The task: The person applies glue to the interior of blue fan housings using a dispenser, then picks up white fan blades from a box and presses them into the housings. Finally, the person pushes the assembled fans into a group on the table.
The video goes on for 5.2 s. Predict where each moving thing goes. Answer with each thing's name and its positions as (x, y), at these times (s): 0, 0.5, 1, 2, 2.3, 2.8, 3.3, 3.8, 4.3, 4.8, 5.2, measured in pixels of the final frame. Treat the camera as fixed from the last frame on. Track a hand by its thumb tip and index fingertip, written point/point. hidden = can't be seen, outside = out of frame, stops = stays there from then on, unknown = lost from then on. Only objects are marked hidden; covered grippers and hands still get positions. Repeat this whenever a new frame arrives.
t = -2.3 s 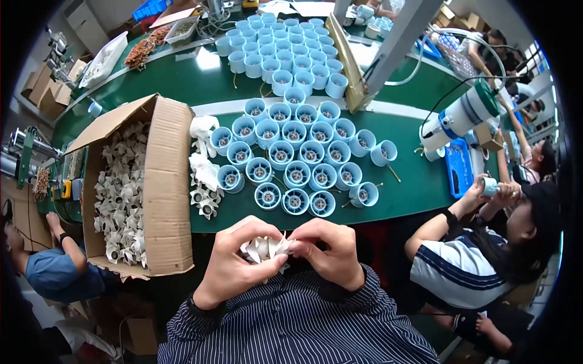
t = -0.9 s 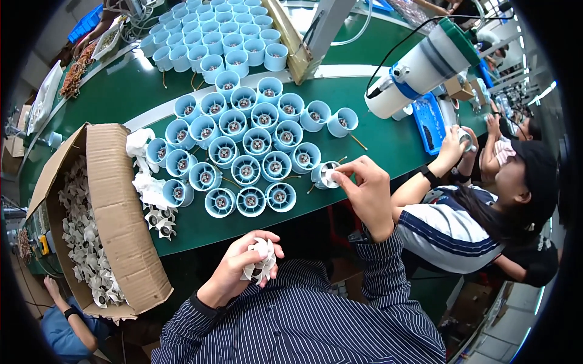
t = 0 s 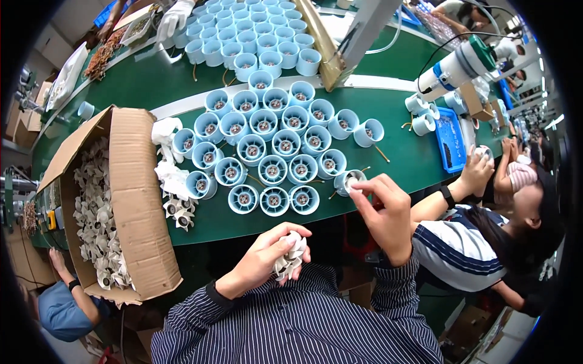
white fan blade: hidden (302, 235) (335, 159) (332, 161) (330, 163) (324, 161) (331, 168) stops
white fan blade: hidden hidden hidden hidden hidden hidden (284, 243) (350, 182) (303, 201) (301, 201) (304, 206)
handful of white fan blades: (289, 256) (285, 255) (277, 258) (286, 252) (283, 253) (275, 246) (274, 276) (257, 267) (273, 257) (277, 251) (275, 273)
left hand: (292, 235)/(308, 232) (294, 241)/(301, 223) (287, 251)/(296, 238) (302, 265)/(298, 243) (302, 267)/(295, 241) (297, 263)/(286, 234) (289, 260)/(292, 249) (253, 243)/(268, 243) (280, 260)/(287, 244) (272, 227)/(299, 246) (268, 238)/(294, 244)
right hand: (348, 195)/(350, 187) (313, 226)/(314, 224) (344, 154)/(348, 154) (337, 156)/(343, 156) (336, 159)/(341, 158) (326, 166)/(331, 159) (286, 282)/(290, 278) (356, 188)/(360, 188) (309, 202)/(312, 200) (303, 205)/(307, 203) (291, 273)/(289, 265)

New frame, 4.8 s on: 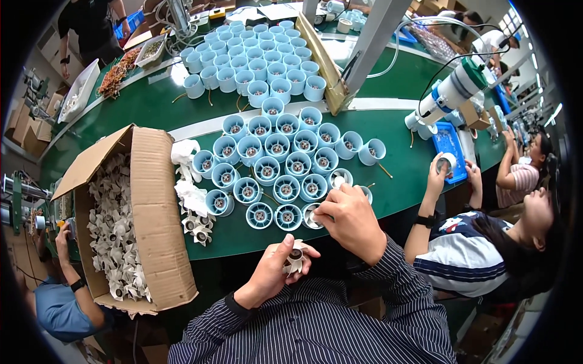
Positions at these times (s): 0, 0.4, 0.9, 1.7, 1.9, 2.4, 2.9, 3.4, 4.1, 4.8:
white fan blade: hidden (303, 256) (312, 251) (373, 152) (375, 154) (381, 153) stops
white fan blade: hidden hidden hidden (295, 266) (299, 267) (309, 247) (360, 142) (352, 145) (359, 147) (359, 147)
handful of white fan blades: (295, 258) (294, 276) (299, 287) hidden hidden hidden hidden hidden hidden hidden
left hand: (291, 235)/(315, 253) (289, 244)/(310, 251) (300, 257)/(320, 264) (299, 272)/(305, 251) (306, 276)/(309, 251) (313, 262)/(309, 228) (290, 266)/(294, 252) (206, 289)/(209, 278) (89, 308)/(84, 303) (122, 254)/(105, 236)
right hand: (317, 217)/(321, 214) (310, 273)/(309, 265) (339, 256)/(339, 249) (384, 144)/(386, 143) (379, 149)/(382, 143) (325, 249)/(326, 237) (373, 136)/(375, 138) (357, 139)/(360, 139) (361, 185)/(362, 179) (360, 260)/(359, 258)

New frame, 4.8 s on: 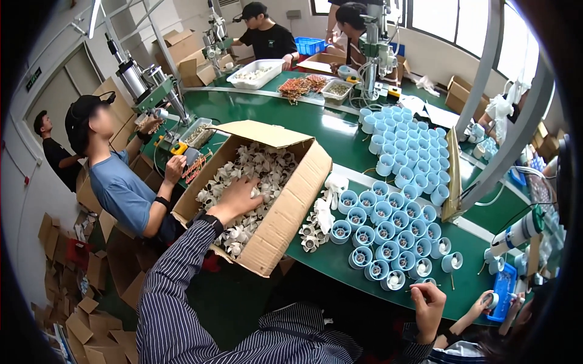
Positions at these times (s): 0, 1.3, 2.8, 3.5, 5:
handful of white fan blades: hidden (253, 176) (360, 274) (365, 275) (350, 272)
left hand: (261, 199)/(255, 179) (258, 186)/(257, 173) (367, 275)/(371, 273) (372, 275)/(376, 273) (360, 268)/(367, 266)
right hand: (415, 289)/(414, 289) (391, 291)/(391, 289) (411, 241)/(413, 243) (398, 248)/(401, 244) (381, 247)/(383, 245)

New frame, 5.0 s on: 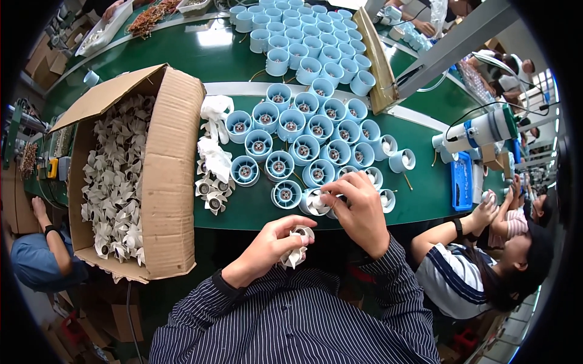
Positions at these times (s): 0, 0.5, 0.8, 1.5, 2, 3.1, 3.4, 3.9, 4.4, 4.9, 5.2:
white fan blade: hidden (303, 232) (298, 235) (284, 197) stops
white fan blade: hidden hidden hidden hidden (284, 239) (350, 171) (323, 172) stops
white fan blade: hidden hidden hidden hidden hidden hidden (287, 233) (294, 231) (305, 219) (342, 150) (339, 152)
handful of white fan blades: (295, 248) (295, 250) (281, 259) (260, 250) (270, 254) (279, 247) (270, 257) (278, 257) (290, 253) (299, 252) (296, 250)
left hand: (307, 240)/(314, 225) (306, 239)/(315, 214) (292, 242)/(312, 215) (251, 220)/(272, 230) (266, 220)/(283, 232) (286, 224)/(299, 224) (279, 224)/(300, 219) (291, 227)/(305, 218) (297, 209)/(321, 218) (305, 246)/(313, 233) (298, 247)/(302, 229)
right hand: (326, 197)/(329, 193) (321, 224)/(319, 212) (315, 240)/(312, 232) (285, 195)/(288, 191) (283, 237)/(283, 228) (362, 166)/(356, 172) (332, 163)/(336, 162) (324, 171)/(327, 165) (325, 222)/(329, 215) (355, 144)/(359, 144) (346, 147)/(350, 143)

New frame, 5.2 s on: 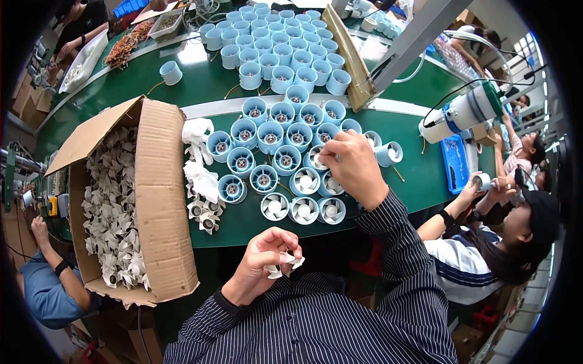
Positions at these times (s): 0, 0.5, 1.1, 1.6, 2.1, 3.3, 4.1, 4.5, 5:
white fan blade: hidden (295, 245) (354, 152) (346, 155) stops
white fan blade: hidden hidden (282, 261) (289, 251) (297, 245) (294, 239) (299, 254) (298, 256) (295, 247)
left hand: (287, 260)/(288, 243) (286, 250)/(278, 235) (280, 237)/(293, 237) (293, 250)/(303, 237) (306, 256)/(306, 213) (276, 249)/(279, 214) (303, 261)/(296, 212) (302, 263)/(297, 216) (304, 259)/(306, 227)
right hand: (324, 156)/(327, 151) (307, 257)/(309, 247) (367, 149)/(370, 149) (355, 154)/(358, 151) (328, 213)/(329, 205) (308, 242)/(303, 236) (299, 238)/(293, 230) (301, 240)/(297, 232) (308, 251)/(307, 242)

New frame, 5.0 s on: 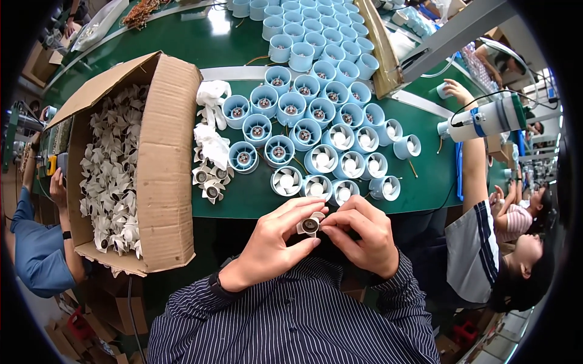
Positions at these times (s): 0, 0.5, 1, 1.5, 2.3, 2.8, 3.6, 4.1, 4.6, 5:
white fan blade: (311, 225) (317, 228) (324, 231) (331, 235) (342, 241) (340, 241) (344, 220) (382, 113) (388, 117) (388, 148)
left hand: (318, 239)/(326, 204) (319, 238)/(326, 205) (323, 241)/(334, 207) (329, 243)/(343, 209) (337, 250)/(354, 216) (338, 246)/(353, 211) (331, 247)/(334, 226) (277, 246)/(284, 233) (238, 254)/(246, 239) (93, 280)/(94, 255)
right hand: (324, 230)/(325, 220) (325, 236)/(327, 229) (331, 235)/(333, 231) (335, 238)/(339, 231) (341, 244)/(348, 227) (343, 241)/(348, 229) (361, 216)/(365, 210) (393, 111)/(394, 109) (391, 116)/(392, 112) (419, 235)/(418, 228)

